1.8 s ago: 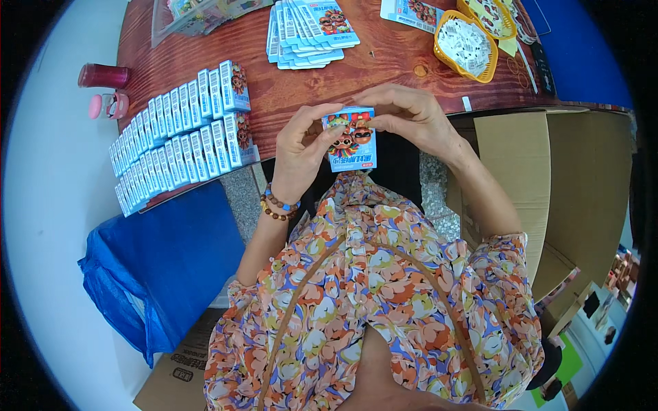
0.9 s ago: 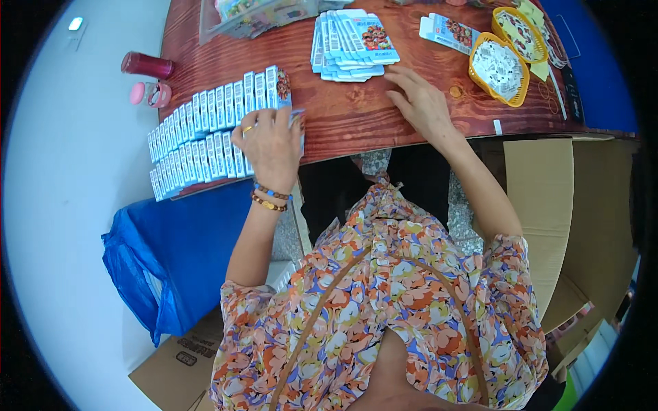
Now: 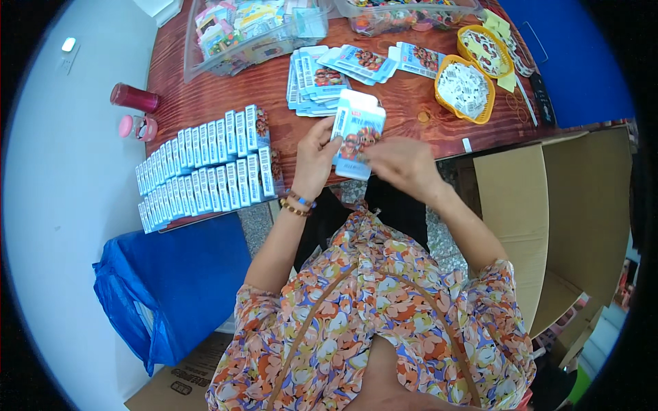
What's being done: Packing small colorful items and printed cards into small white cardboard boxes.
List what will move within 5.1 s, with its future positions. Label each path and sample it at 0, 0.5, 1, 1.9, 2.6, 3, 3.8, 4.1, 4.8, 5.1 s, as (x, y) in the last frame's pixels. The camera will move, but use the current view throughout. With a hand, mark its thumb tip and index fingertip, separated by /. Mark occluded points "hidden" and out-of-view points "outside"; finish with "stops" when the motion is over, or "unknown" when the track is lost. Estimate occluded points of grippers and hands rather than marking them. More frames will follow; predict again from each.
light blue cartoon-printed box: (358, 137) (362, 147) (345, 133) (361, 158) (370, 178) (368, 186) (375, 185) (371, 178) (308, 137) (309, 137)
left hand: (341, 138)/(338, 117) (362, 170)/(335, 122) (358, 153)/(333, 125) (353, 159)/(337, 129) (364, 180)/(354, 146) (362, 185)/(348, 148) (370, 182)/(364, 147) (367, 178)/(365, 151) (348, 155)/(304, 121) (355, 164)/(316, 126)
right hand: (380, 156)/(372, 143) (371, 133)/(367, 129) (373, 127)/(375, 115) (381, 144)/(378, 121) (388, 138)/(379, 137) (386, 155)/(371, 148) (397, 163)/(385, 145) (392, 160)/(382, 148) (330, 75)/(328, 73) (319, 22)/(307, 6)

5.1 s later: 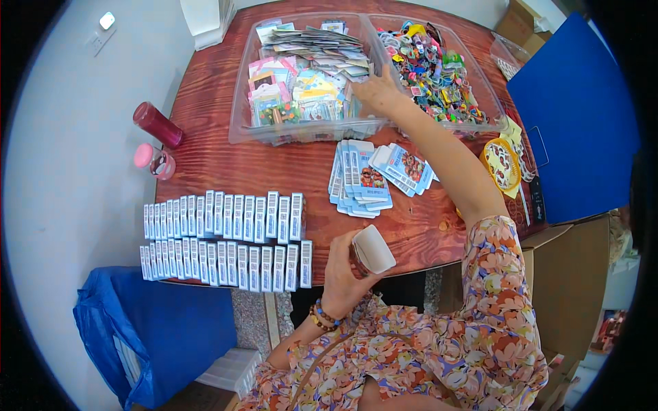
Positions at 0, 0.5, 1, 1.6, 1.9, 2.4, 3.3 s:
light blue cartoon-printed box: (370, 252) (373, 248) (378, 256) (374, 229) (389, 235) (387, 243) (374, 267)
pale teal card packet: hidden (360, 102) (361, 98) (409, 222) (403, 237) (388, 244) hidden
left hand: (387, 269)/(360, 230) (392, 269)/(363, 226) (395, 276)/(368, 233) (385, 245)/(361, 214) (391, 250)/(374, 213) (392, 261)/(372, 226) (380, 277)/(370, 238)
right hand: (364, 110)/(358, 91) (368, 94)/(372, 91) (362, 90)/(368, 84) (430, 212)/(433, 214) (416, 230)/(418, 221) (452, 130)/(454, 132) (433, 107)/(432, 100)

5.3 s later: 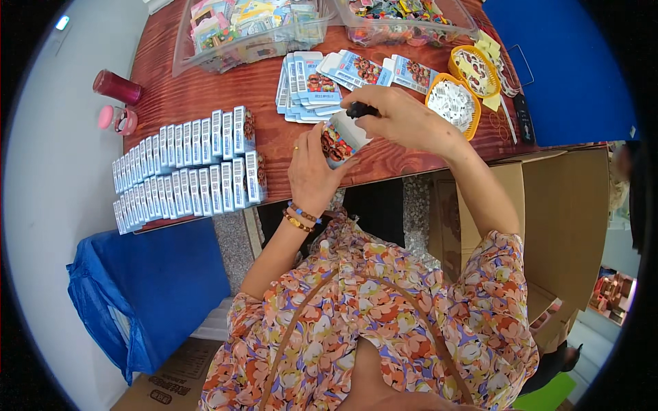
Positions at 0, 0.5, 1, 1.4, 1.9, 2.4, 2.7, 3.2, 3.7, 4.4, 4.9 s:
light blue cartoon-printed box: (341, 140) (345, 139) (367, 164) (359, 161) (358, 165) (360, 164) (364, 162) (402, 135) (410, 131) (396, 125) (383, 137)
left hand: (351, 160)/(322, 123) (354, 161)/(324, 124) (372, 187)/(349, 147) (368, 185)/(346, 144) (367, 188)/(346, 146) (365, 188)/(344, 146) (371, 186)/(350, 143) (400, 161)/(386, 116) (409, 157)/(396, 113) (399, 150)/(383, 109) (387, 160)/(370, 117)
right hand: (358, 129)/(350, 116) (367, 115)/(359, 95) (451, 108)/(456, 102) (461, 95)/(462, 99) (457, 97)/(457, 99) (460, 100)/(458, 103) (462, 96)/(460, 99) (461, 99)/(459, 99) (458, 102)/(458, 103) (460, 84)/(455, 78) (473, 80)/(480, 81)

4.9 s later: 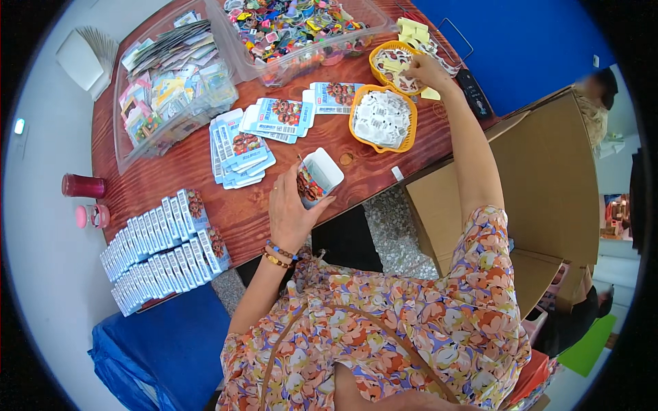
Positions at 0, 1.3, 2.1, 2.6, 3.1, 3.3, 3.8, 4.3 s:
light blue cartoon-printed box: (318, 178) (282, 173) (297, 220) (304, 230) (306, 234) (306, 233) (303, 227) (252, 215)
left hand: (330, 198)/(298, 163) (307, 187)/(262, 169) (293, 222)/(278, 199) (301, 230)/(283, 207) (302, 235)/(276, 206) (302, 234)/(275, 206) (300, 230)/(284, 202) (253, 216)/(240, 199)
right hand: (404, 76)/(413, 75) (308, 182)/(306, 164) (315, 207)/(304, 193) (311, 196)/(305, 197) (313, 207)/(300, 204) (316, 209)/(301, 203) (325, 209)/(307, 190) (309, 186)/(300, 172)

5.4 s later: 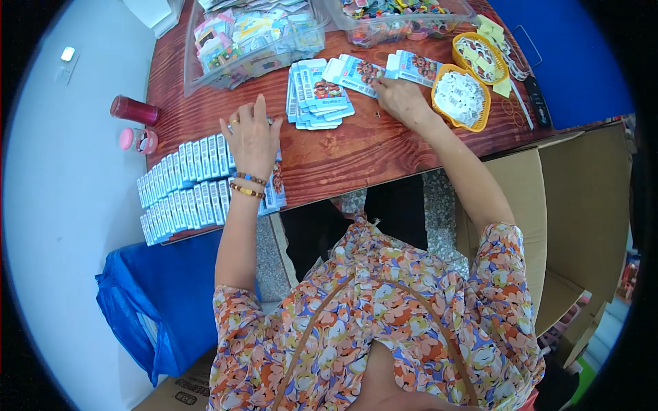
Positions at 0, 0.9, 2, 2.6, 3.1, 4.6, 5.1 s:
light blue cartoon-printed box: (365, 75) (360, 128) (361, 155) (371, 178) (373, 185) (371, 181) (308, 133)
left hand: (277, 122)/(264, 101) (373, 142)/(331, 111) (360, 157)/(345, 135) (367, 179)/(354, 139) (369, 189)/(360, 155) (367, 178)/(356, 143) (349, 157)/(301, 124)
right hand: (383, 96)/(377, 84) (373, 144)/(368, 140) (381, 143)/(381, 118) (390, 160)/(384, 146) (388, 143)/(378, 140) (385, 157)/(374, 143) (328, 88)/(325, 85)

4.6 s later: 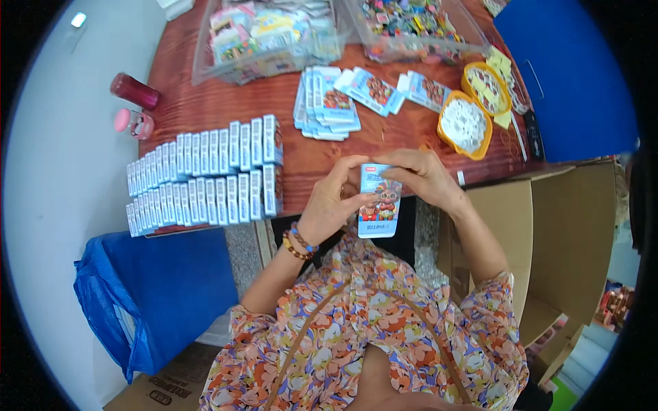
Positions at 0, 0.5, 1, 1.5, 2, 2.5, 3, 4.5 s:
light blue cartoon-printed box: (379, 199) (335, 154) (339, 161) (338, 143) (354, 150) (358, 148) (365, 155) (370, 189)
white and purple printed card: hidden hidden hidden (334, 22) (382, 134) (376, 134) (370, 150) (370, 188)
left hand: (368, 194)/(361, 158) (353, 171)/(310, 133) (356, 184)/(321, 145) (354, 166)/(318, 133) (360, 169)/(336, 124) (363, 168)/(343, 121) (368, 176)/(346, 132) (372, 209)/(355, 161)
right hand: (387, 175)/(379, 161) (340, 100)/(336, 97) (324, 6)/(326, 7) (363, 17)/(352, 6) (407, 116)/(391, 104) (388, 125)/(371, 104) (428, 49)/(422, 45) (428, 35)/(432, 38)

